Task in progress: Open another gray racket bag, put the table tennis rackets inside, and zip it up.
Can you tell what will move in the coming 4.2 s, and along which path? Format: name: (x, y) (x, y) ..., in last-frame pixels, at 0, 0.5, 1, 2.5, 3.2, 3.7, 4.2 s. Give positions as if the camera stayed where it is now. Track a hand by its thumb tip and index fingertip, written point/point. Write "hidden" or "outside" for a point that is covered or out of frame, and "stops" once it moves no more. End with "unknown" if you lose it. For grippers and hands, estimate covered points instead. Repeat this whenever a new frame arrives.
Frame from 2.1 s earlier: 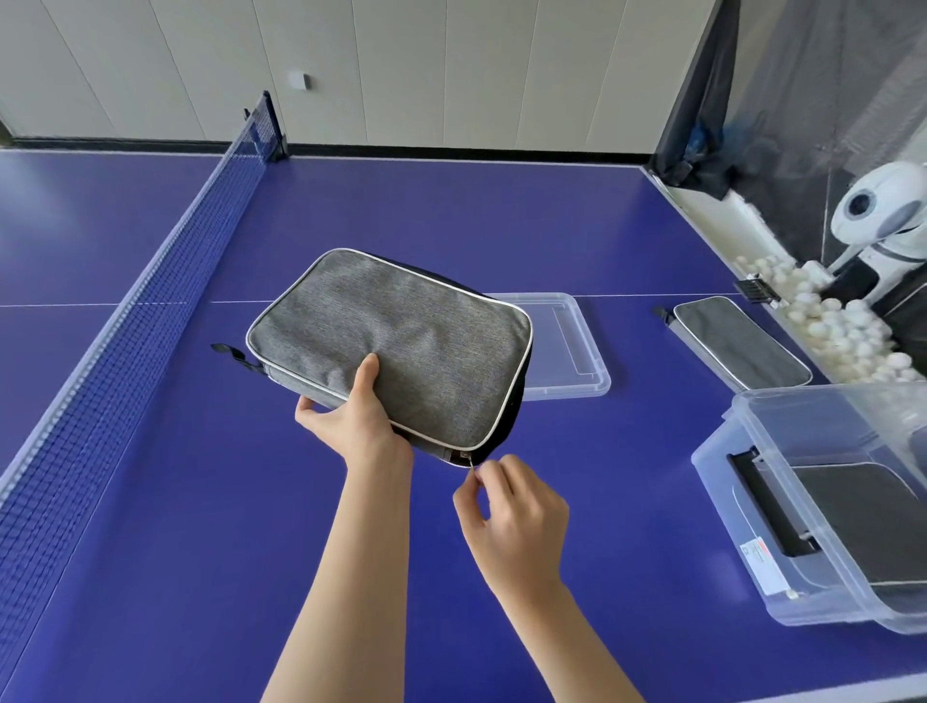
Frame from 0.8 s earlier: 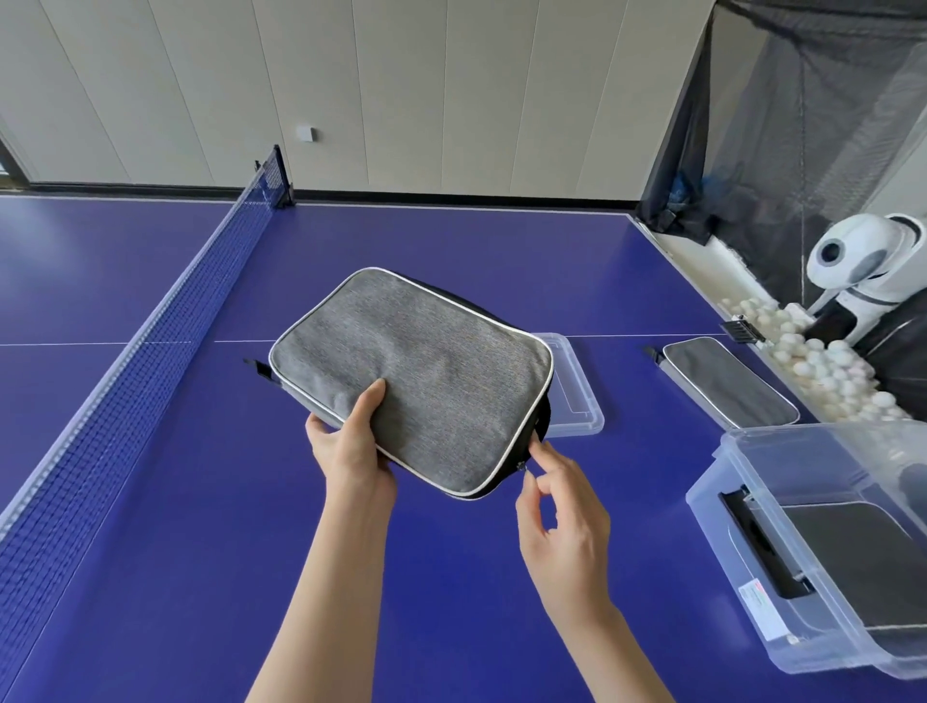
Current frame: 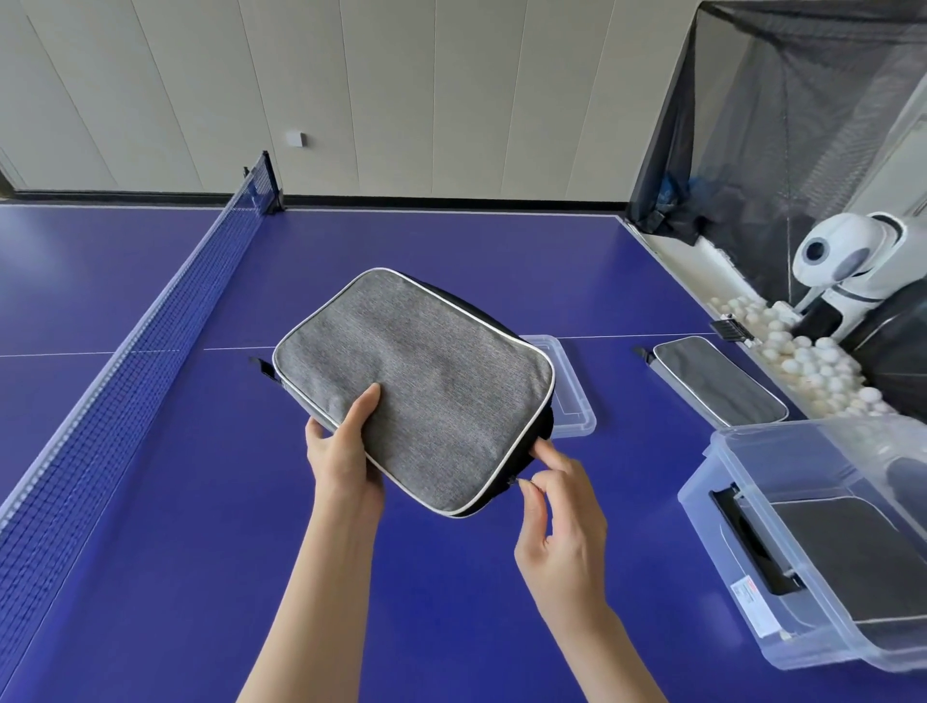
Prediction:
gray racket bag with white piping: (416, 387) (422, 386) (412, 383) (449, 364) (426, 392) (413, 422) (412, 423)
left hand: (381, 388)/(352, 390) (387, 381)/(376, 381) (381, 381)/(361, 377) (425, 387)/(385, 365) (400, 414)/(382, 402) (392, 447)/(370, 432) (393, 449)/(375, 435)
right hand: (533, 473)/(534, 491) (526, 484)/(530, 501) (514, 494)/(524, 508) (532, 486)/(530, 515) (503, 498)/(510, 514) (500, 513)/(508, 530) (507, 504)/(512, 509)

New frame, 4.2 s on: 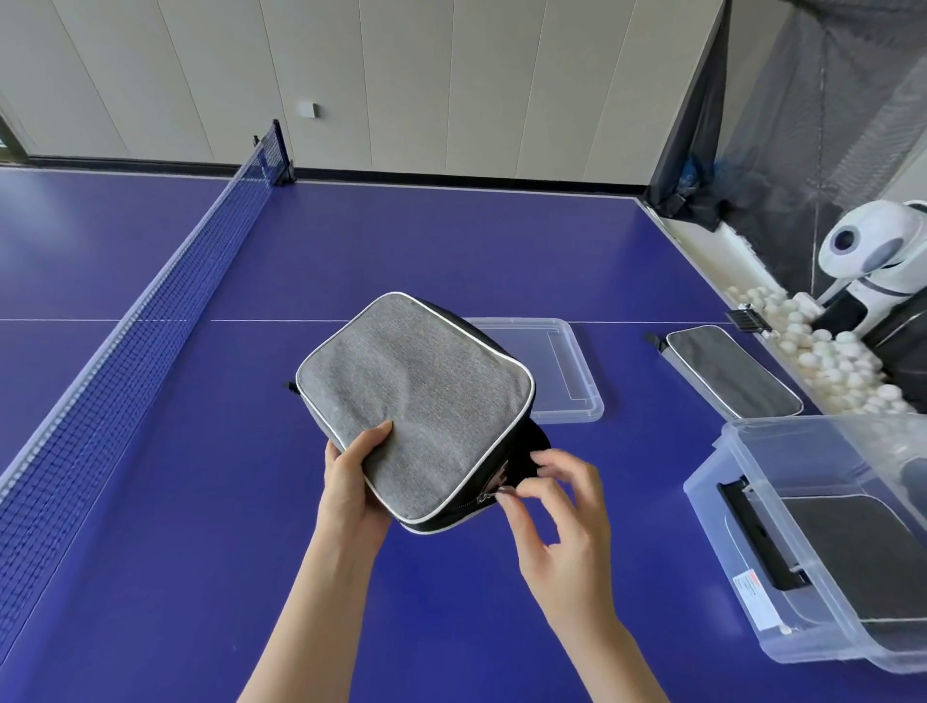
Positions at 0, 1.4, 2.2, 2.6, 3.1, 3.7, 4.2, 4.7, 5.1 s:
gray racket bag with white piping: (416, 401) (475, 440) (464, 438) (465, 435) (434, 419) (379, 389) (374, 407) (368, 520) (376, 547)
left hand: (395, 427)/(377, 412) (442, 487)/(410, 439) (428, 464)/(415, 450) (427, 444)/(413, 441) (400, 438)/(385, 439) (358, 413)/(340, 424) (354, 429)/(343, 435) (352, 542)/(337, 551) (361, 569)/(342, 580)
right hand: (509, 487)/(514, 493) (512, 467)/(521, 447) (502, 468)/(514, 436) (504, 465)/(516, 431) (552, 427)/(534, 430) (424, 518)/(427, 534) (456, 516)/(461, 537) (434, 617)/(442, 633) (434, 652)/(445, 669)

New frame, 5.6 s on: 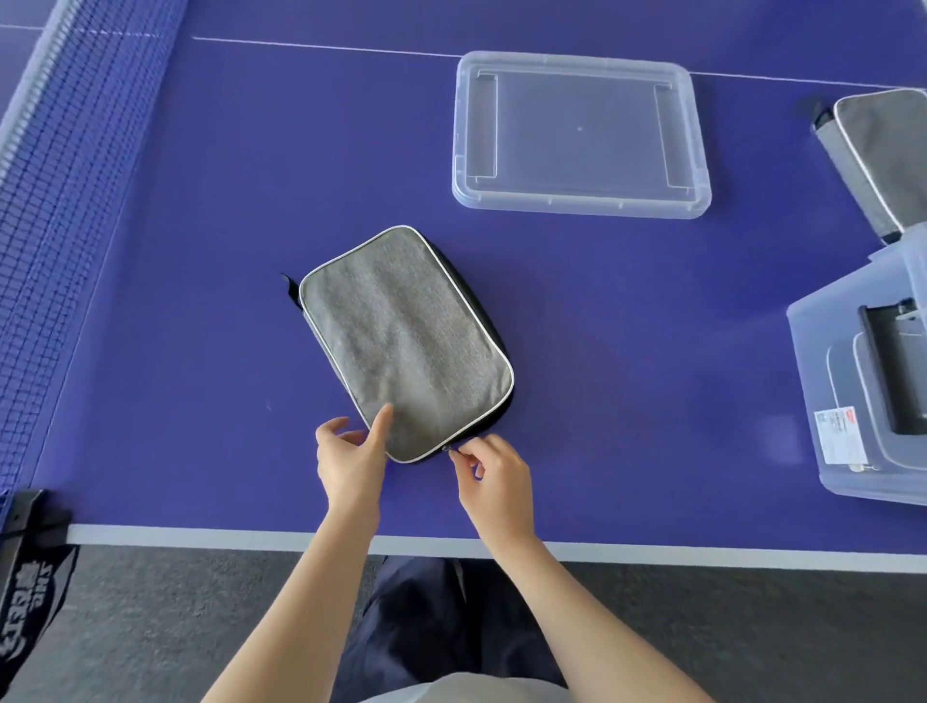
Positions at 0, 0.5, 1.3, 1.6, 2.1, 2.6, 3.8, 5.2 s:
gray racket bag with white piping: (406, 341) (408, 344) (401, 351) (399, 354) (399, 357) (397, 357) (407, 342) (396, 292)
left hand: (389, 402)/(354, 416) (421, 437)/(415, 478) (393, 453)/(379, 487) (382, 453)/(369, 486) (387, 457)/(362, 496) (386, 459)/(362, 494) (371, 303)/(335, 291) (393, 287)/(356, 220)
right hand: (453, 448)/(464, 465) (457, 454)/(464, 475) (517, 411)/(529, 430) (514, 385)/(527, 400) (493, 343)/(507, 352) (466, 297)/(473, 302) (507, 296)/(493, 294) (503, 124)/(484, 109)

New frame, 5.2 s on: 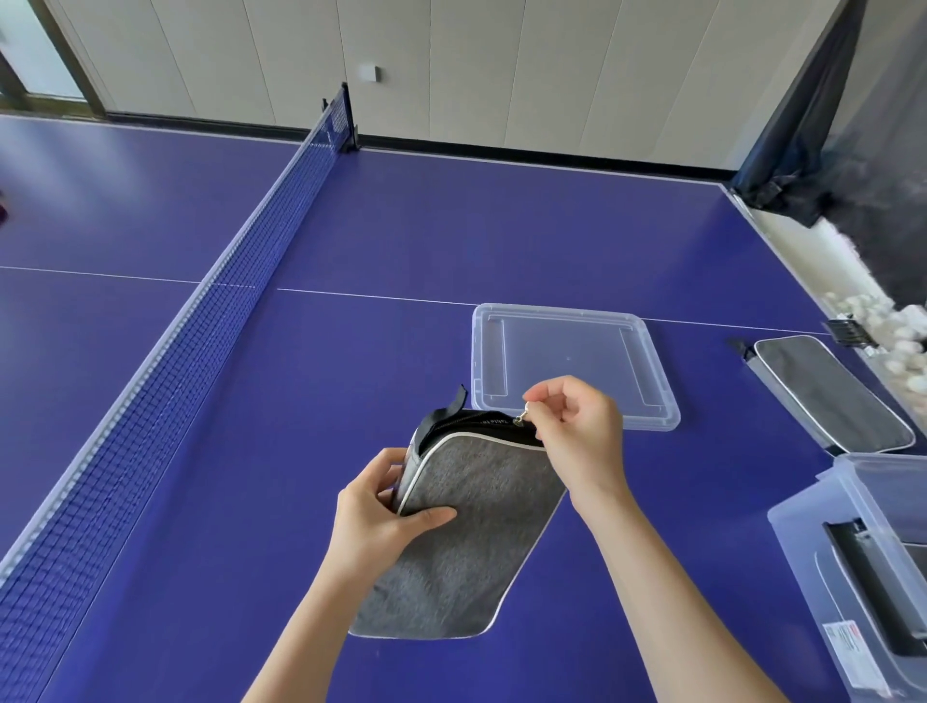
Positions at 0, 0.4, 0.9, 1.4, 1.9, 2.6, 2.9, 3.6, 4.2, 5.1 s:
gray racket bag with white piping: (459, 528) (460, 526) (449, 527) (433, 509) (460, 512) (619, 616) outside outside outside outside
left hand: (452, 519)/(430, 469) (467, 516)/(445, 464) (470, 511)/(449, 460) (430, 468)/(403, 436) (426, 451)/(416, 429) (559, 566)/(555, 498) (741, 666)/(708, 576) outside outside outside
right hand: (536, 407)/(525, 402) (504, 404)/(494, 395) (470, 414)/(458, 414) (525, 419)/(548, 404) (510, 492)/(523, 475) (668, 596)/(673, 566) outside/(855, 664) outside outside outside

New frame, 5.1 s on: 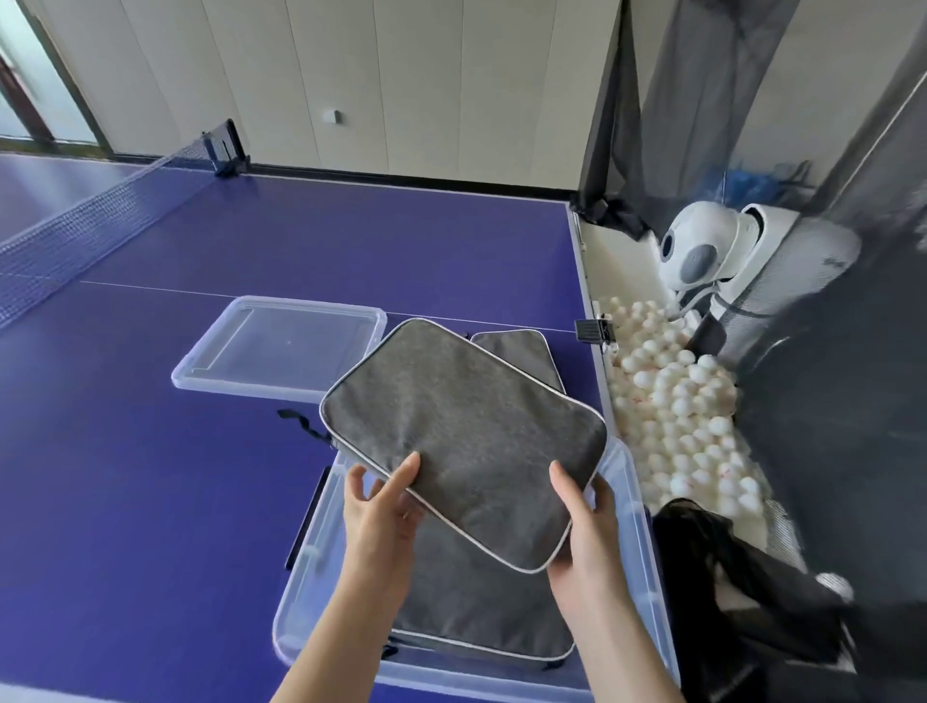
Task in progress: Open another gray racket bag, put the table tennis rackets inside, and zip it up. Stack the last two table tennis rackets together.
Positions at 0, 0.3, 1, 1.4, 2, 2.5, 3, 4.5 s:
gray racket bag with white piping: (466, 438) (495, 444) (491, 522) (482, 555) (482, 568) (480, 567) (474, 575) hidden
left hand: (424, 458)/(388, 451) (408, 477)/(384, 465) (402, 523)/(390, 497) (403, 564)/(386, 527) (405, 578)/(384, 542) (406, 576)/(381, 546) (392, 510)/(376, 456) outside
right hand: (548, 467)/(558, 453) (592, 469)/(589, 449) (578, 516)/(580, 499) (552, 547)/(562, 539) (543, 560)/(573, 553) (541, 562)/(567, 553) (480, 492)/(514, 449) outside

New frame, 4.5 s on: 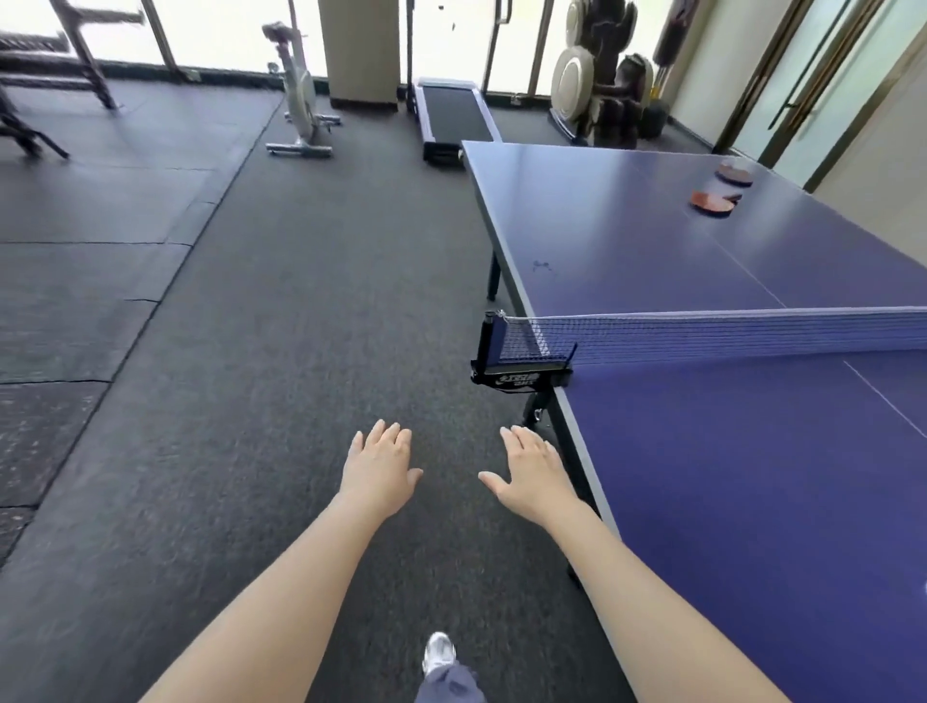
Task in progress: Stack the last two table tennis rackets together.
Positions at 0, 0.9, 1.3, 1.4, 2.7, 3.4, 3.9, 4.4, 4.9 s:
left hand: (421, 462)/(406, 420) (348, 293)/(343, 284) (359, 250)/(355, 247) (362, 238)/(358, 238) (412, 125)/(409, 127) (447, 104)/(446, 107) (493, 107)/(495, 111) (541, 112)/(546, 116) (597, 113)/(603, 119)
right hand: (481, 467)/(505, 422) (386, 296)/(401, 285) (394, 258)/(409, 255) (400, 247)/(414, 245) (429, 129)/(438, 131) (461, 107)/(471, 111) (504, 111)/(515, 118) (540, 119)/(548, 129) (594, 115)/(602, 124)

